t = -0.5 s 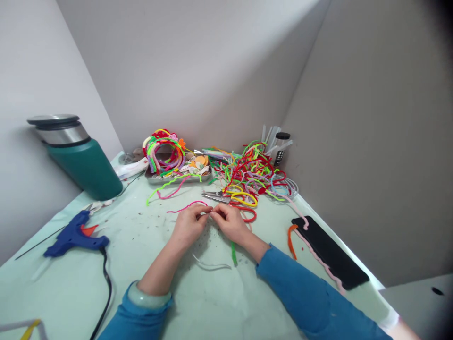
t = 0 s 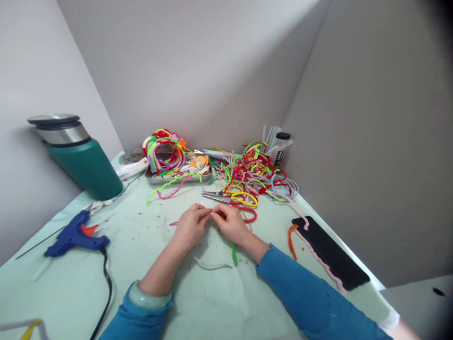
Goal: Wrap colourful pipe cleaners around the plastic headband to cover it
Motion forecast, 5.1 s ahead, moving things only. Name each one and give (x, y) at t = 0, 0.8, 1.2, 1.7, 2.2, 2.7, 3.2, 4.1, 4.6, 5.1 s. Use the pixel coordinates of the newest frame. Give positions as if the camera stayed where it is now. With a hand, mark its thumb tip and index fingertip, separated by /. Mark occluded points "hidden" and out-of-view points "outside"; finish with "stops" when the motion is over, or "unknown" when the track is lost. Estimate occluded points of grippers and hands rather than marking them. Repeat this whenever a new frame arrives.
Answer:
bright pink pipe cleaner: (206, 210) (172, 232) (173, 228) (173, 229) (173, 226) (210, 223) (207, 216) (185, 207) stops
left hand: (209, 216)/(216, 213) (211, 215)/(215, 216) (210, 217)/(211, 225) (210, 216)/(211, 221) (206, 217)/(210, 217) (209, 219)/(209, 212) (208, 210)/(212, 211) (207, 207)/(208, 217) stops

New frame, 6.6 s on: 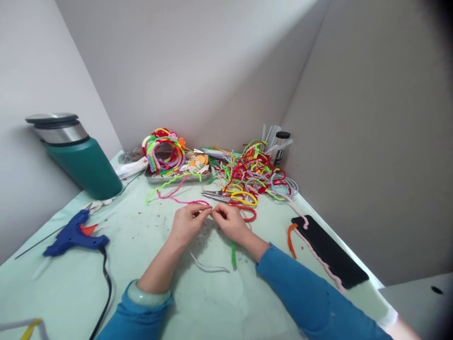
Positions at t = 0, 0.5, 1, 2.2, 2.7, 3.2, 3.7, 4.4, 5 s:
bright pink pipe cleaner: (192, 202) (186, 208) (184, 207) (208, 220) (207, 223) (208, 224) (208, 222) stops
left hand: (209, 210)/(212, 210) (208, 214)/(215, 210) (208, 213)/(215, 211) (208, 212)/(209, 220) (208, 213)/(207, 225) (207, 213)/(208, 223) (206, 218)/(207, 220) (209, 217)/(209, 215) (210, 215)/(210, 218)

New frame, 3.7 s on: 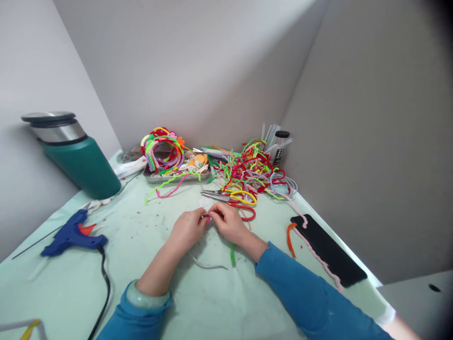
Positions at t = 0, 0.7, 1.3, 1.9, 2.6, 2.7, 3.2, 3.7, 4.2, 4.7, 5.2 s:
bright pink pipe cleaner: (207, 221) (209, 218) (207, 219) (198, 232) (193, 219) (190, 214) (191, 206) (196, 204) (192, 201) (176, 213) (175, 221)
left hand: (206, 218)/(207, 220) (209, 216)/(208, 215) (209, 215)/(209, 217) (210, 211)/(206, 222) (208, 208)/(204, 226) (207, 206)/(203, 227) (207, 204)/(205, 214) (209, 211)/(213, 209) (205, 214)/(213, 209) (208, 215)/(213, 212) (210, 214)/(212, 215)

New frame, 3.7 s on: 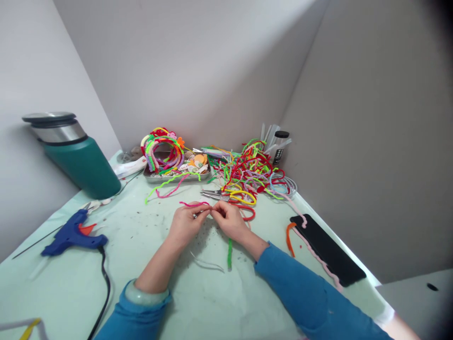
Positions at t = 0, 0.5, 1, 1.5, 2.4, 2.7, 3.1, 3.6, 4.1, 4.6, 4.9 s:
bright pink pipe cleaner: (195, 204) (192, 201) (176, 213) (175, 221) (206, 214) (207, 213) (207, 216) (206, 223) (208, 225) (207, 224) (194, 207)
left hand: (208, 211)/(212, 208) (205, 214)/(213, 209) (208, 214)/(212, 212) (209, 214)/(212, 215) (206, 213)/(209, 215) (206, 212)/(208, 214) (208, 213)/(209, 218) (208, 217)/(209, 221) (208, 219)/(209, 220) (211, 217)/(209, 219) (210, 211)/(206, 226)

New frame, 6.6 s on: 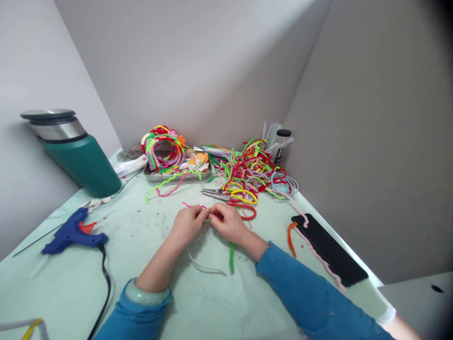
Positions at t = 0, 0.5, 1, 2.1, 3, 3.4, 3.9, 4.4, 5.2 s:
bright pink pipe cleaner: (196, 206) (195, 206) (195, 206) (195, 206) (199, 207) (192, 202) (208, 210) (210, 214) (207, 220)
left hand: (209, 209)/(204, 223) (208, 209)/(203, 223) (208, 209)/(204, 223) (207, 210)/(203, 223) (207, 211)/(207, 212) (207, 212)/(213, 208) (207, 213)/(213, 212) (208, 213)/(210, 218) (208, 212)/(207, 213)

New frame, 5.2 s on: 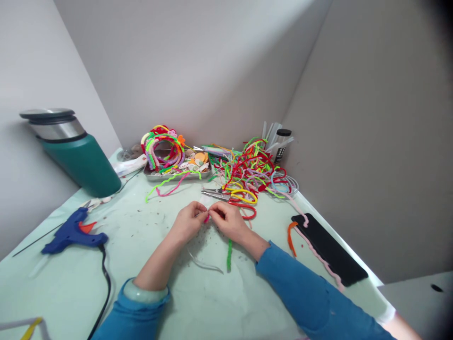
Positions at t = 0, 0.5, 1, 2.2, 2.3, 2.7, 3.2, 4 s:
bright pink pipe cleaner: (207, 219) (207, 224) (205, 234) (199, 202) (198, 202) (199, 202) (200, 201) (203, 197)

